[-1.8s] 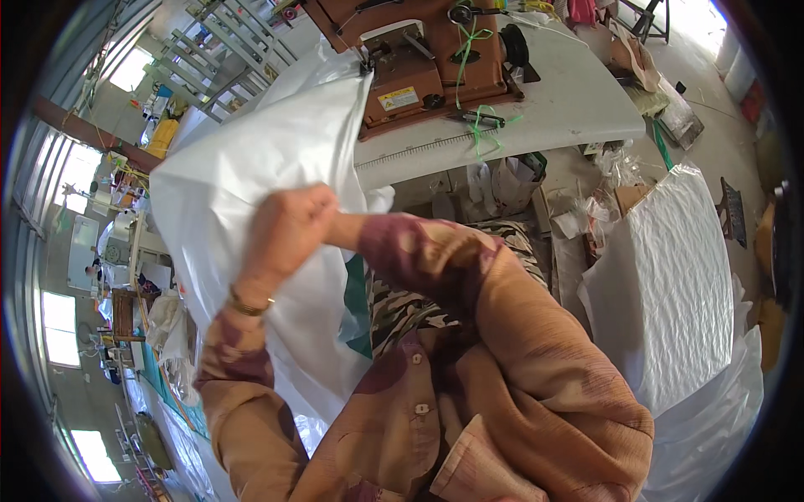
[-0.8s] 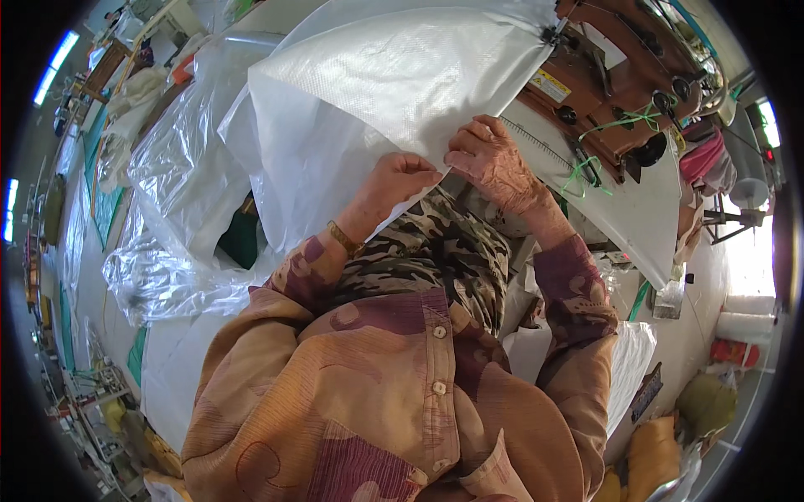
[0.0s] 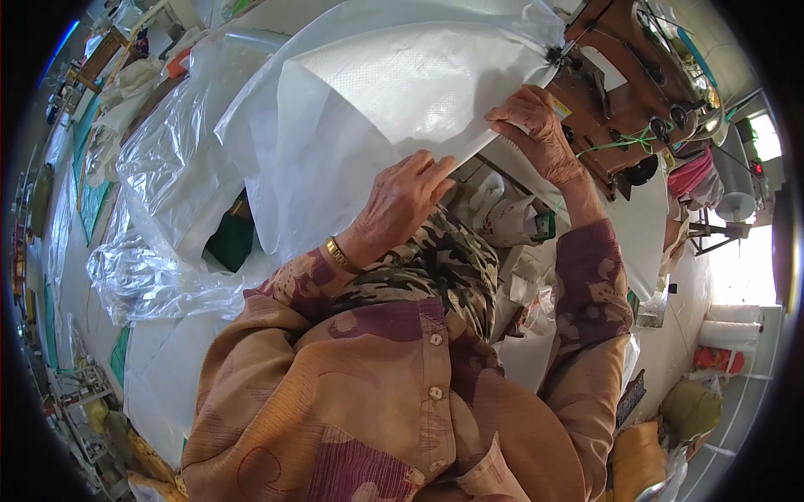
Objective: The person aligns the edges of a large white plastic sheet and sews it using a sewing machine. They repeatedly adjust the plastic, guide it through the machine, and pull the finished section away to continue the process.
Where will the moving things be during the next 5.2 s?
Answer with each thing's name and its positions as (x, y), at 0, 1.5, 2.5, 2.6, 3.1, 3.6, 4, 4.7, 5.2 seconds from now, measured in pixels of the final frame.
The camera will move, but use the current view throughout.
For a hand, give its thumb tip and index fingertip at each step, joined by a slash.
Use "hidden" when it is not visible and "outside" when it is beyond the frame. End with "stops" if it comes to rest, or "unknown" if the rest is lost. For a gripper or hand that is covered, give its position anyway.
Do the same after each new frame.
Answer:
large white plastic sheet: (377, 110) (436, 48) (416, 56) (415, 56) (417, 57) (413, 71) (414, 72) (414, 82) (418, 83)
left hand: (443, 180)/(456, 156) (532, 92)/(536, 83) (521, 115)/(526, 106) (523, 114)/(527, 106) (526, 105)/(528, 97) (507, 184)/(549, 154) (373, 14)/(378, 8) (414, 47)/(403, 47) (409, 45)/(396, 46)
right hand: (495, 128)/(494, 117) (534, 98)/(545, 77) (539, 100)/(550, 79) (538, 101)/(550, 79) (539, 99)/(549, 79) (541, 105)/(548, 78) (541, 104)/(547, 81) outside outside

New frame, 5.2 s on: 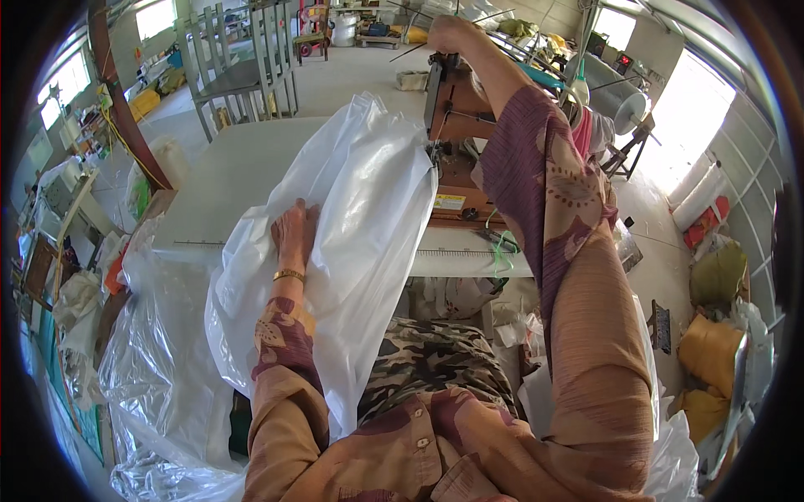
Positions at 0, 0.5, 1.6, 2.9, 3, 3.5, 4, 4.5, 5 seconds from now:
large white plastic sheet: (337, 238) (336, 237) (319, 273) (334, 312) (321, 312) (303, 309) (330, 288) (263, 231) (298, 245)
left hand: (314, 209)/(303, 214) (310, 207)/(301, 214) (253, 240)/(248, 221) (225, 295)/(216, 286) (207, 288)/(198, 280) (323, 356)/(318, 347) (314, 393)/(309, 384) (302, 355)/(298, 345) (309, 315)/(309, 300)
right hand: (436, 43)/(434, 40) (439, 29)/(449, 33) (394, 330)/(384, 319) (466, 389)/(472, 382) (472, 389)/(478, 379) (486, 388)/(490, 374) (484, 384)/(489, 371) (421, 358)/(418, 349) (414, 380)/(410, 374)

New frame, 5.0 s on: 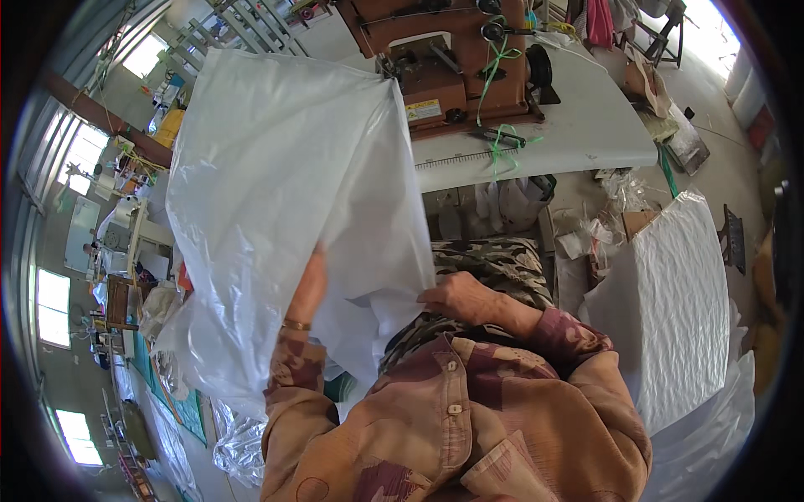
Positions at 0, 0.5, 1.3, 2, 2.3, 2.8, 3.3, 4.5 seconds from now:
large white plastic sheet: (295, 201) (291, 205) (295, 218) (302, 224) (301, 226) (296, 218) (298, 217) (269, 201)
left hand: (330, 259)/(328, 246) (364, 255)/(371, 250) (346, 223)/(342, 190) (389, 227)/(387, 231) (381, 226)/(386, 233) (376, 216)/(375, 225) (373, 218)/(369, 229) (346, 224)/(344, 222)
right hand: (430, 307)/(427, 301) (371, 152)/(369, 167) (436, 229)/(433, 252) (398, 243)/(402, 253) (382, 248)/(387, 239) (391, 256)/(389, 236) (413, 257)/(427, 259) (322, 247)/(324, 239)

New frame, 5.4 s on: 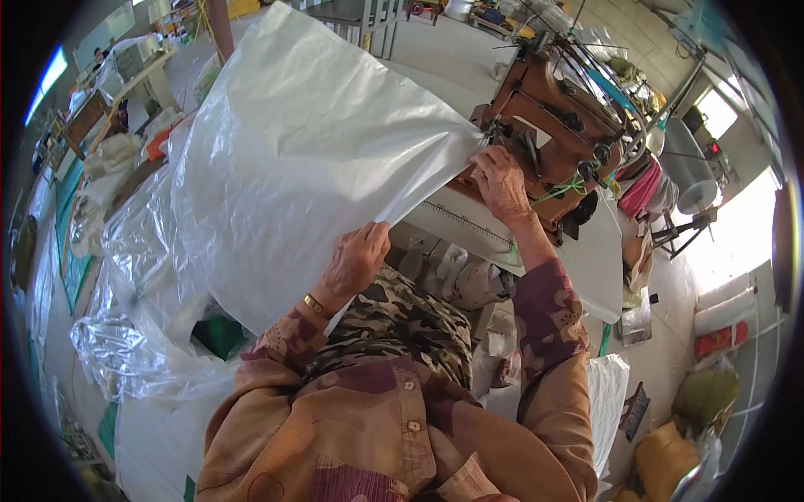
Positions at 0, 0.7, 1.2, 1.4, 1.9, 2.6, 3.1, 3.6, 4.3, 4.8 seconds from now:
large white plastic sheet: (314, 163) (304, 171) (306, 183) (306, 183) (308, 186) (307, 188) (313, 191) (317, 197) (315, 196) (311, 200)
left hand: (386, 241)/(387, 234) (395, 250)/(396, 235) (395, 251)/(402, 232) (393, 249)/(404, 224) (410, 233)/(410, 217) (397, 237)/(400, 212) (423, 240)/(419, 229) (422, 243)/(428, 220) (435, 234)/(435, 227) (430, 237)/(435, 224)
right hand: (480, 170)/(475, 159) (475, 170)/(474, 162) (483, 154)/(473, 147) (481, 151)/(473, 147) (483, 156)/(479, 149) (489, 154)/(481, 148) (492, 161)/(483, 154) (493, 166)/(483, 157) (492, 161)/(483, 155) (487, 155)/(482, 151)

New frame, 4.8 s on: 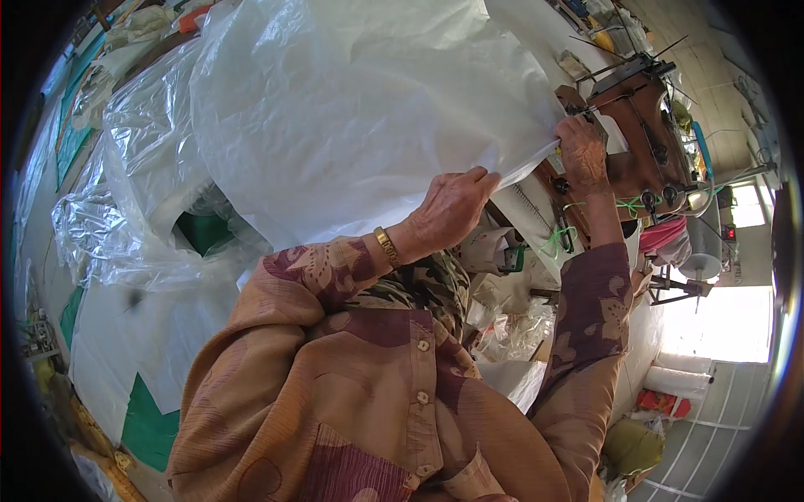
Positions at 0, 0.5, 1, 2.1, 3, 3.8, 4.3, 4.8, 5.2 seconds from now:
large white plastic sheet: (364, 107) (365, 106) (366, 93) (392, 89) (427, 74) (385, 106) (383, 108) (404, 146) (422, 134)
left hand: (487, 194)/(498, 182) (495, 212)/(513, 192) (483, 212)/(501, 195) (480, 209)/(504, 199) (531, 158)/(542, 139) (441, 89)/(441, 69) (441, 89)/(444, 71) (431, 89)/(435, 70) (435, 250)/(435, 231)
right hand: (562, 136)/(559, 131) (560, 133)/(562, 126) (550, 140)/(566, 130) (543, 178)/(550, 179) (536, 178)/(537, 184) (357, 240)/(362, 231) (375, 239)/(375, 229) (456, 323)/(461, 320) (378, 272)/(387, 253)

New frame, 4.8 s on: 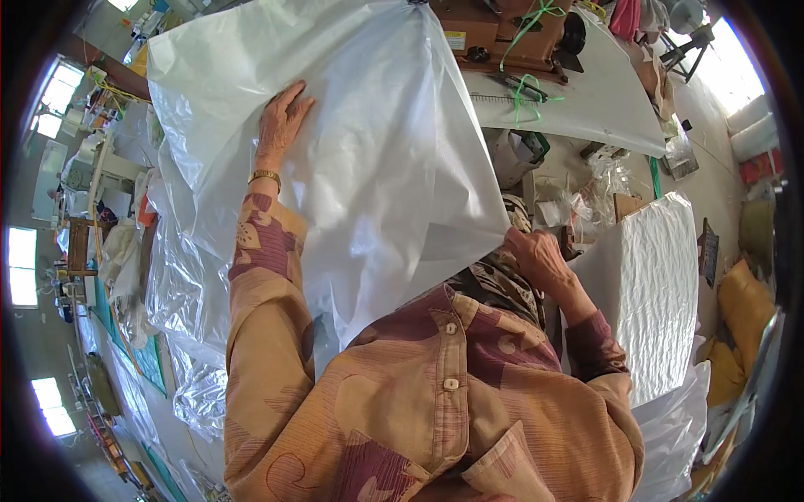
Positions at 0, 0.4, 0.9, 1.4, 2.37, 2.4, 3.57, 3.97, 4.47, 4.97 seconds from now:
large white plastic sheet: (329, 157) (328, 138) (318, 155) (322, 163) (329, 181) (331, 182) (326, 167) (308, 160) (292, 137) (266, 144)
left hand: (312, 98)/(302, 83) (424, 208)/(408, 194) (343, 215)/(332, 213) (318, 210)/(309, 206) (351, 226)/(340, 224) (361, 229)/(350, 227) (397, 231)/(389, 236) (396, 234)/(395, 235) (328, 222)/(324, 224) (359, 235)/(357, 233)
right hand: (506, 248)/(510, 242) (403, 261)/(399, 240) (414, 132)/(429, 114) (413, 160)/(417, 143) (394, 280)/(397, 282) (395, 279)/(399, 279) (483, 220)/(491, 214) (402, 284)/(414, 275) (392, 200)/(410, 167) (303, 208)/(302, 195)

